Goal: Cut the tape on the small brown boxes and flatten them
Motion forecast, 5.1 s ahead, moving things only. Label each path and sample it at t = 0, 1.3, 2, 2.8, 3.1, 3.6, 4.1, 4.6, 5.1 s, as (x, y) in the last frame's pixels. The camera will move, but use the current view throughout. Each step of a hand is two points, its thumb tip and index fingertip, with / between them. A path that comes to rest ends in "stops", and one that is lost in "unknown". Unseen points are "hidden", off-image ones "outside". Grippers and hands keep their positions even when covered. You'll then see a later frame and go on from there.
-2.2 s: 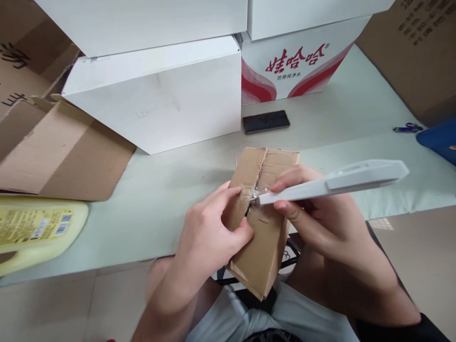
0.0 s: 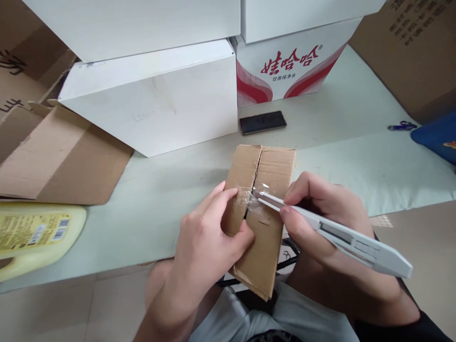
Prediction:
small brown cardboard box: (258, 219) (262, 219) (261, 219) (260, 219) (260, 218) (261, 219) (260, 219) (251, 213) (235, 204)
white utility knife: (335, 233) (340, 223) (356, 230) (338, 231) (337, 229) (338, 230) (342, 224) (361, 197) (316, 161)
left hand: (237, 219)/(239, 190) (241, 219)/(243, 190) (239, 217)/(239, 189) (241, 215)/(240, 189) (241, 214)/(240, 188) (242, 215)/(241, 188) (238, 215)/(238, 188) (227, 212)/(228, 184) (190, 194)/(191, 164)
right hand: (280, 210)/(295, 218) (283, 202)/(298, 218) (291, 209)/(308, 226) (282, 212)/(295, 222) (281, 210)/(295, 220) (281, 211)/(294, 220) (291, 205)/(298, 218) (355, 176)/(343, 172) (311, 148)/(307, 151)

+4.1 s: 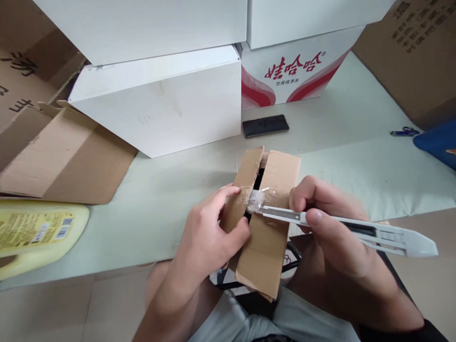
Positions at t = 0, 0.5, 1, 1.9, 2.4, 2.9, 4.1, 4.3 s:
small brown cardboard box: (263, 221) (255, 216) (239, 207) (248, 206) (245, 215) (245, 223) (250, 222) (248, 220)
white utility knife: (348, 229) (367, 202) (319, 165) (304, 162) (304, 163) (306, 164) stops
left hand: (242, 217)/(242, 190) (230, 214)/(231, 186) (194, 195)/(195, 165) (210, 195)/(203, 169) unknown
right hand: (297, 209)/(303, 222) (361, 182)/(348, 177) (315, 152)/(311, 155) (286, 155)/(296, 156) (284, 157)/(295, 157) (286, 157)/(293, 159) (285, 159)/(297, 159) (286, 159)/(297, 159)

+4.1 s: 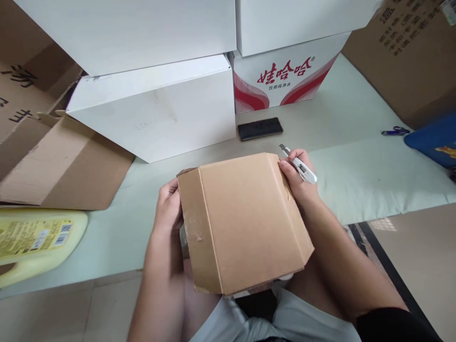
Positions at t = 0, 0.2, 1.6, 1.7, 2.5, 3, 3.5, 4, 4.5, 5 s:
small brown cardboard box: (244, 224) (242, 222) (245, 220) (245, 220) (234, 207) (220, 184) (220, 182) (233, 184) (244, 180) (250, 170)
white utility knife: (299, 165) (299, 166) (299, 166) (300, 165) (299, 162) (292, 165) (293, 165) (309, 162) (322, 162) (326, 164)
left hand: (197, 182)/(194, 187) (196, 182)/(194, 186) (195, 180)/(197, 175) (196, 180)/(197, 175) (190, 178)/(186, 178) (179, 176)/(172, 177) (176, 174)/(169, 174) (182, 173)/(175, 172) unknown
right hand: (277, 162)/(289, 161) (278, 162)/(289, 161) (279, 161)/(288, 161) (280, 161)/(289, 161) (281, 160)/(290, 158) (272, 171)/(284, 162) (278, 163)/(285, 161) (291, 162)/(303, 158) (305, 161)/(317, 158) (307, 165)/(322, 161)

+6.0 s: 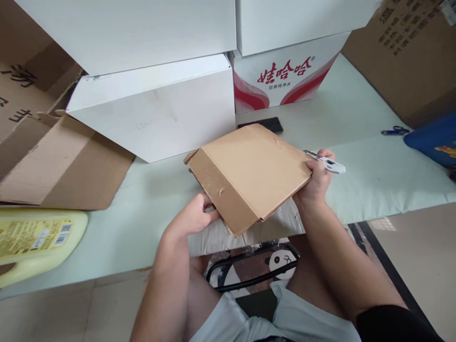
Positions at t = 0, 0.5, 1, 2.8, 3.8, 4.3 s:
small brown cardboard box: (249, 176) (247, 181) (243, 188) (237, 190) (221, 154) (213, 139)
white utility knife: (326, 162) (327, 164) (326, 164) (308, 161) (300, 172) (301, 178)
left hand: (235, 212)/(233, 208) (201, 181)/(200, 174) (164, 167)/(188, 168) (180, 178)/(189, 181) (154, 168)/(171, 164) (135, 174)/(153, 157)
right hand: (309, 164)/(321, 158) (309, 166)/(322, 160) (310, 169)/(320, 158) (289, 159)/(300, 159) (271, 183)/(289, 167) (267, 195)/(289, 175)

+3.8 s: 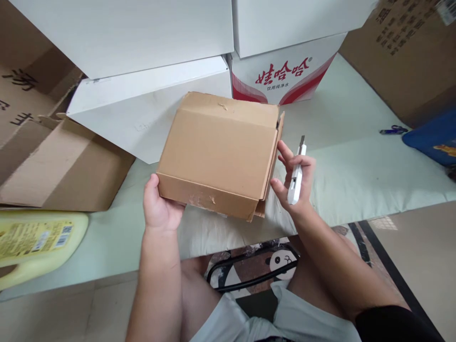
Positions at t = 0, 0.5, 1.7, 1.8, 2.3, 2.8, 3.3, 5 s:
small brown cardboard box: (219, 155) (211, 141) (234, 136) (241, 135) (225, 132) (210, 153) (222, 153) (216, 168)
white utility knife: (297, 172) (298, 178) (324, 163) (333, 161) (312, 168) (303, 158) (311, 158) hidden
left hand: (153, 170)/(170, 165) (134, 175)/(152, 158) (171, 185)/(182, 179) (182, 188)/(190, 179) (168, 181)/(183, 169) (143, 183)/(164, 167) (148, 188)/(167, 170) (172, 190)/(169, 182)
right hand: (269, 183)/(287, 167) (265, 195)/(286, 175) (278, 171)/(298, 160) (285, 169)/(309, 162) (272, 179)/(300, 152) (293, 154)/(294, 149) (292, 152)/(305, 151) (279, 167)/(270, 161)

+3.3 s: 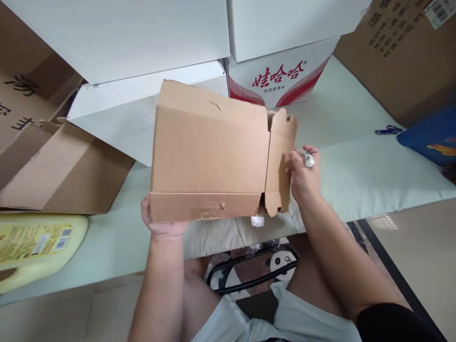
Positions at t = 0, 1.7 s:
small brown cardboard box: (219, 155) (214, 170)
left hand: (147, 190)/(166, 173) (171, 192)/(168, 185)
right hand: (288, 153)/(302, 152) (275, 168)/(267, 162)

